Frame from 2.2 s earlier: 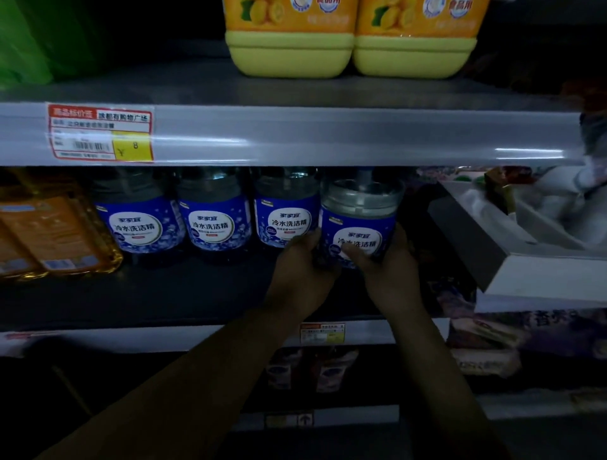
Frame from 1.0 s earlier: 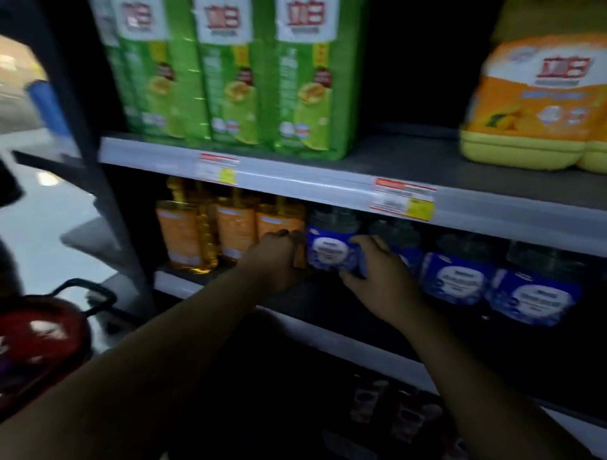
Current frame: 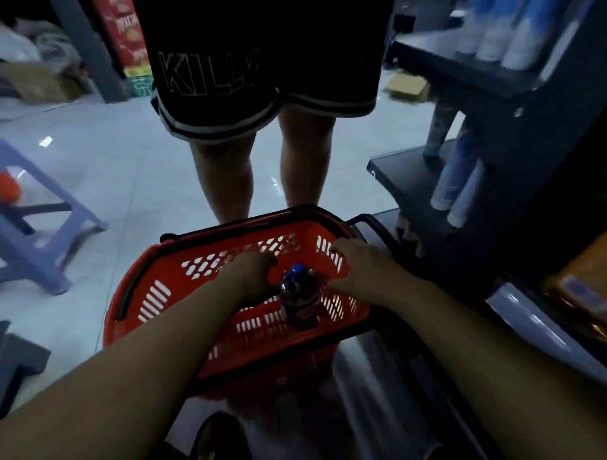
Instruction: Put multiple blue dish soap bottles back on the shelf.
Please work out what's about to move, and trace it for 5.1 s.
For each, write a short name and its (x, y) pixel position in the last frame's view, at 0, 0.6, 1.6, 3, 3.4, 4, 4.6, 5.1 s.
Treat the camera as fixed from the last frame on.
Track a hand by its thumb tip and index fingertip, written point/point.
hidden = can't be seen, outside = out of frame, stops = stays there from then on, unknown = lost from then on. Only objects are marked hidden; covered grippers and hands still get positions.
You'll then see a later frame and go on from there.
clear dish soap bottle with blue label: (301, 296) (300, 285) (277, 260) outside hidden hidden hidden hidden
left hand: (280, 288)/(274, 260) (293, 275)/(295, 266) (279, 191)/(280, 186) outside unknown
right hand: (328, 285)/(330, 251) (314, 286)/(315, 265) (269, 257)/(290, 215) outside unknown

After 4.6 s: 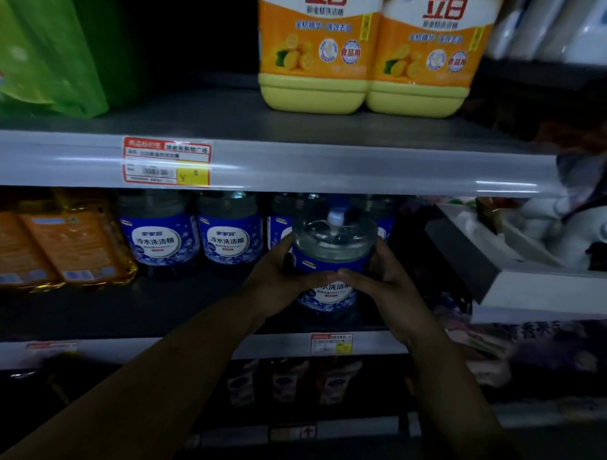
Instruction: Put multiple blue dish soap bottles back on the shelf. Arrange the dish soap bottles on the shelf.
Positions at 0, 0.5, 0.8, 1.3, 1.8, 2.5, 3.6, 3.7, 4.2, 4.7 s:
clear dish soap bottle with blue label: (331, 264) (368, 259) (376, 260) (376, 267) (368, 264) hidden hidden hidden hidden hidden
left hand: (334, 277)/(321, 235) (353, 277)/(344, 255) (361, 274)/(350, 250) (330, 283)/(324, 252) (151, 289)/(142, 246) outside outside outside outside outside
right hand: (340, 272)/(348, 231) (361, 283)/(385, 243) (364, 280)/(391, 239) (376, 283)/(403, 262) (180, 288)/(199, 243) outside outside outside outside outside

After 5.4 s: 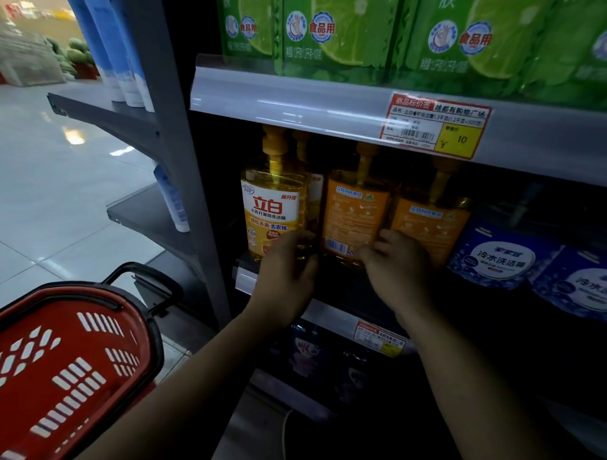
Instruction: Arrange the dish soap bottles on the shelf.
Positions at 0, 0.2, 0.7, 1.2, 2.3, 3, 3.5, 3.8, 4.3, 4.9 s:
orange dish soap pump bottle: (427, 226) (427, 226) (427, 226) (427, 226) (427, 226) (427, 226) (427, 226) (427, 226) (423, 233) (423, 238)
left hand: (314, 254)/(318, 239) (340, 240)/(337, 221) (354, 227)/(343, 211) (353, 222)/(346, 214) (327, 284)/(335, 237) (367, 258)/(338, 214) (344, 277)/(338, 236) (348, 272)/(351, 241) (380, 275)/(380, 233) (395, 285)/(399, 253)
right hand: (356, 247)/(356, 243) (349, 245)/(351, 228) (356, 242)/(356, 227) (354, 249)/(357, 229) (338, 242)/(363, 248) (356, 253)/(359, 248) (362, 262)/(350, 245) (397, 266)/(394, 254) (428, 273)/(430, 250) (411, 264)/(421, 244)

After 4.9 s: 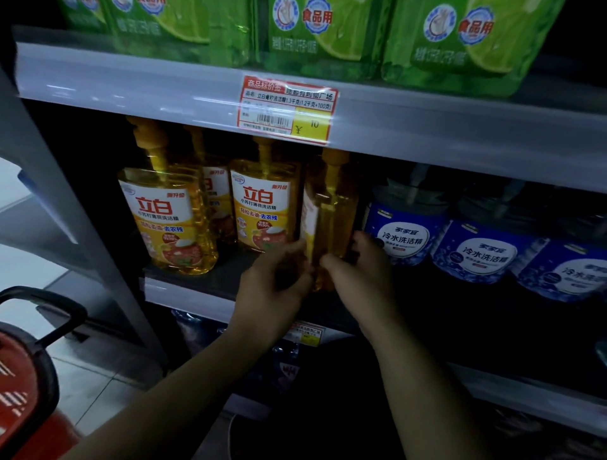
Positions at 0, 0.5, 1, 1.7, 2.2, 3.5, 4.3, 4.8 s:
orange dish soap pump bottle: (168, 215) (168, 215) (168, 215) (168, 215) (168, 215) (172, 217) (259, 232) (255, 235)
left hand: (307, 275)/(307, 243) (302, 280)/(302, 238) (296, 277)/(293, 239) (299, 278)/(294, 236) (233, 242)/(229, 229) (146, 190)/(182, 193) (231, 232)/(242, 219) (185, 239)/(198, 218)
right hand: (320, 253)/(330, 231) (324, 242)/(345, 227) (342, 238)/(351, 239) (333, 240)/(352, 241) (326, 242)/(350, 238) (203, 255)/(217, 216) (256, 243)/(293, 207) (148, 254)/(192, 205)

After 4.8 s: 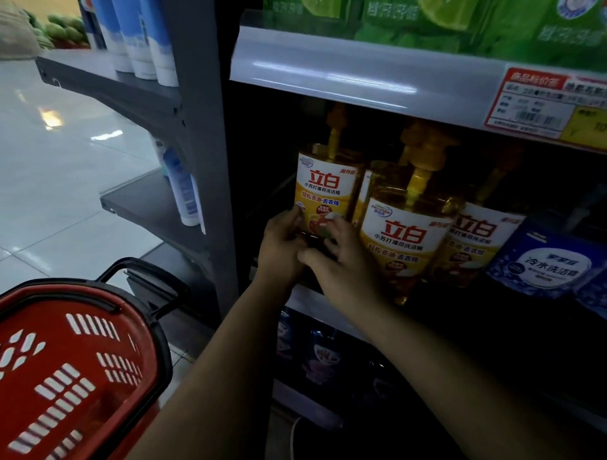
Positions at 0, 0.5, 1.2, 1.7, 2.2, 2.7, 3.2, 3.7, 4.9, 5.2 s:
orange dish soap pump bottle: (403, 242) (403, 242) (403, 242) (413, 240) (339, 216) (317, 210) (314, 211) (312, 216) stops
orange dish soap pump bottle: (326, 190) (329, 191) (320, 190) (305, 168) (305, 168) (305, 168) (305, 168) (305, 168) hidden hidden
left hand: (306, 235)/(321, 216) (300, 236)/(308, 207) (345, 246)/(343, 218) (379, 263)/(371, 232) (316, 239)/(314, 212) (290, 233)/(291, 209) (297, 237)/(294, 219) (394, 377)/(351, 287) unknown
right hand: (293, 246)/(325, 202) (313, 245)/(334, 212) (374, 275)/(371, 268) (409, 268)/(419, 262) (349, 250)/(357, 237) (321, 244)/(337, 231) (327, 264)/(339, 236) (437, 356)/(443, 265) outside unknown

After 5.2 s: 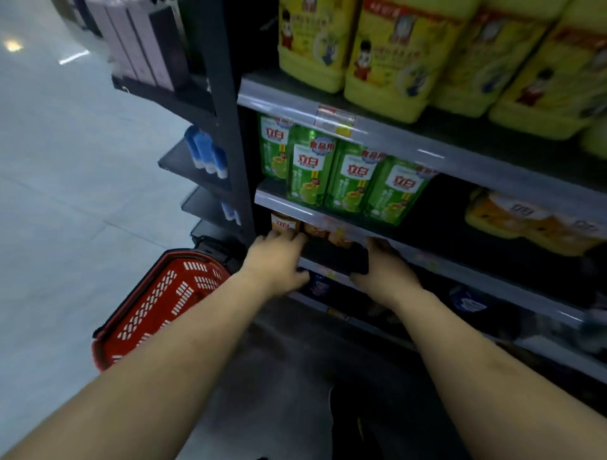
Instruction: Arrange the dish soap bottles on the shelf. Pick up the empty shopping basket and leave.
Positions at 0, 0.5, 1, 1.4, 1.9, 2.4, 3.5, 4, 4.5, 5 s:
red shopping basket: (156, 308) (156, 308) (156, 308) (156, 308) (156, 308) (152, 305) outside outside outside outside
left hand: (308, 273)/(302, 237) (367, 206)/(375, 125) (255, 163)/(242, 96) (92, 169)/(54, 127) (57, 309)/(33, 310) (118, 360)/(104, 376) outside outside outside outside
right hand: (349, 272)/(358, 243) (454, 227)/(508, 150) (303, 163)/(324, 87) (159, 145)/(154, 98) (149, 233)/(154, 211) (187, 258)/(194, 245) outside outside outside outside

